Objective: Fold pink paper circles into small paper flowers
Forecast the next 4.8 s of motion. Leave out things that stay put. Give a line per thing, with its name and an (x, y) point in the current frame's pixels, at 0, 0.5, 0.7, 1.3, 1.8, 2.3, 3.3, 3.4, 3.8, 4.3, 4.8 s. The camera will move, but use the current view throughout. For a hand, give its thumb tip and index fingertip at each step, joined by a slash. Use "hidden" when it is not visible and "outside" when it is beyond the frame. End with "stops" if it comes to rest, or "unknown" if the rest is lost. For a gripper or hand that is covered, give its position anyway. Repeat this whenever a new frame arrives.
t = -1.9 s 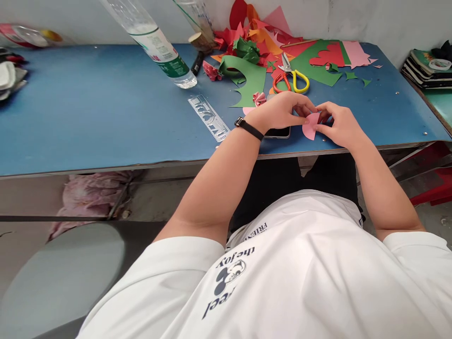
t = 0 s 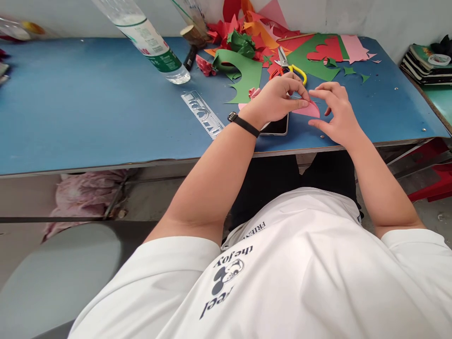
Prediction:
pink paper circle: (309, 109) (314, 107) (315, 115) (314, 117) (310, 115) (306, 118) (308, 97) (306, 95) (301, 92) stops
left hand: (313, 106)/(306, 104) (319, 105)/(304, 103) (315, 116)/(307, 111) (309, 118)/(306, 119) (302, 115)/(306, 112) (303, 118)/(301, 117) unknown
right hand: (293, 121)/(302, 102) (314, 108)/(319, 118) (313, 116)/(318, 117) (304, 122)/(313, 125) (302, 110)/(308, 108) (300, 119)/(308, 116) (286, 90)/(311, 87) (288, 82)/(313, 84) (282, 88)/(307, 81) (283, 82)/(302, 72) (286, 77)/(310, 83)

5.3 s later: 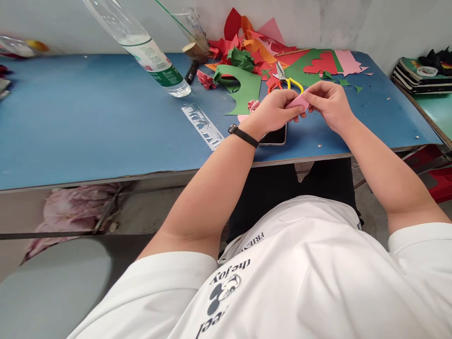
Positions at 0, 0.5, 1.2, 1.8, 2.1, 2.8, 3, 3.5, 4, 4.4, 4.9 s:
pink paper circle: (299, 103) (299, 105) (292, 93) (302, 101) (303, 103) (307, 110) (305, 94) (295, 85) (294, 98) stops
left hand: (310, 109)/(302, 110) (312, 115)/(305, 118) (309, 86)/(295, 101) (301, 91)/(288, 98) (305, 97)/(296, 89) (308, 118)/(298, 100) (306, 105)/(292, 89) (301, 99)/(289, 87) (310, 107)/(293, 97) (310, 101)/(298, 93) (309, 101)/(298, 99)
right hand: (282, 96)/(305, 98) (286, 101)/(302, 101) (282, 97)/(300, 96) (293, 94)/(308, 99) (291, 94)/(306, 98) (292, 95)/(307, 97) (292, 100)/(303, 92) (289, 99)/(309, 86) (300, 86)/(317, 80) (305, 82)/(313, 86) (301, 93)/(310, 97)

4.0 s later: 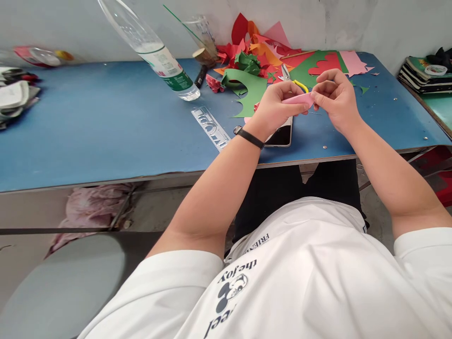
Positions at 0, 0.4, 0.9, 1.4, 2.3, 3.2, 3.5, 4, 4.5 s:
pink paper circle: (299, 100) (301, 97) (301, 99) (301, 101) (311, 100) (309, 114) (310, 123) stops
left hand: (315, 108)/(298, 99) (315, 102)/(304, 95) (314, 102)/(303, 101) (307, 109)/(301, 103) (313, 105)/(302, 91) (309, 114)/(305, 109) (302, 123)/(306, 120) (303, 127)/(305, 128) (308, 130)/(305, 129)
right hand: (306, 88)/(323, 81) (310, 83)/(318, 87) (306, 95)/(315, 98) (305, 96)/(316, 98) (296, 103)/(310, 99) (301, 105)/(312, 102) (304, 118)/(311, 112) (301, 121)/(307, 111) (302, 121)/(311, 115)

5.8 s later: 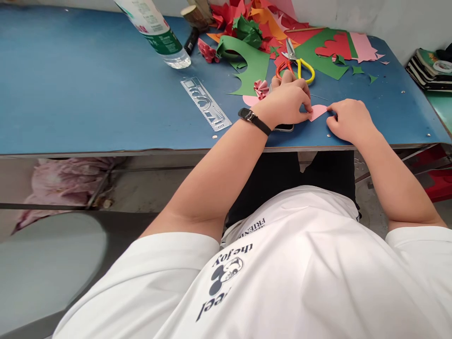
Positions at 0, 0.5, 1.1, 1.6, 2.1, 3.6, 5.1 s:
pink paper circle: (318, 111) (315, 111) (318, 112) (318, 114) (312, 120) (304, 75) (306, 70)
left hand: (310, 116)/(310, 117) (310, 117)/(309, 118) (315, 117)/(311, 117) (314, 121)/(322, 108) (318, 111)/(315, 115) (308, 64)/(294, 68) (305, 66)/(292, 58)
right hand: (322, 118)/(322, 116) (315, 125)/(311, 125) (320, 104)/(325, 107) (317, 114)/(320, 113) (318, 124)/(315, 125) (311, 83)/(314, 76) (310, 79)/(317, 83)

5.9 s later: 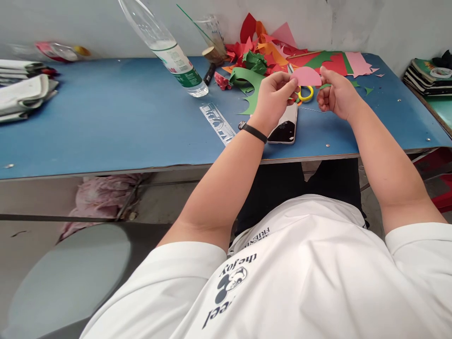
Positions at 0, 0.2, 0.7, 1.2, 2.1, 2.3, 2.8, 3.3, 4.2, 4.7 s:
pink paper circle: (306, 77) (306, 78) (309, 86) (311, 94) (306, 83) (305, 85) (306, 94) (305, 99) stops
left hand: (306, 72)/(294, 89) (305, 72)/(293, 90) (305, 85)/(292, 95) (312, 94)/(293, 93) (304, 84)/(293, 62) (303, 83)/(294, 64) (311, 90)/(304, 81) (312, 94)/(299, 94) (314, 94)/(305, 91) (317, 88)/(303, 98)
right hand: (314, 70)/(319, 84) (311, 68)/(316, 79) (308, 81)/(317, 88) (303, 77)/(323, 79) (302, 91)/(313, 70) (301, 94)/(308, 75) (295, 88)/(309, 90) (294, 94)/(308, 96) (295, 88)/(310, 82) (296, 90)/(312, 90)

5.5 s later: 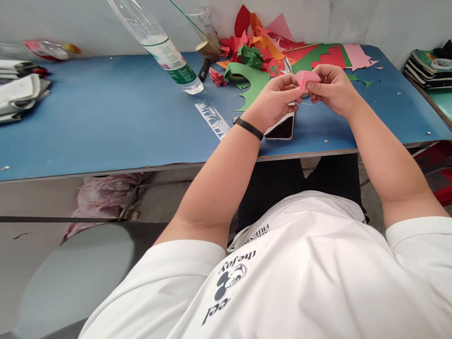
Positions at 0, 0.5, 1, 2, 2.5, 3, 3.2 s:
pink paper circle: (307, 81) (302, 85) (296, 83) (296, 91) (303, 93) stops
left hand: (305, 88)/(299, 88) (310, 91)/(302, 76) (311, 87)/(301, 89) (307, 88)/(296, 86) (310, 90)/(300, 88) (305, 89)/(299, 82) (307, 88)/(295, 87)
right hand: (296, 90)/(312, 86) (292, 89)/(307, 73) (301, 90)/(309, 80) (299, 93)/(306, 93) (306, 94)/(308, 91) (303, 93)/(307, 92) (302, 90)/(306, 94)

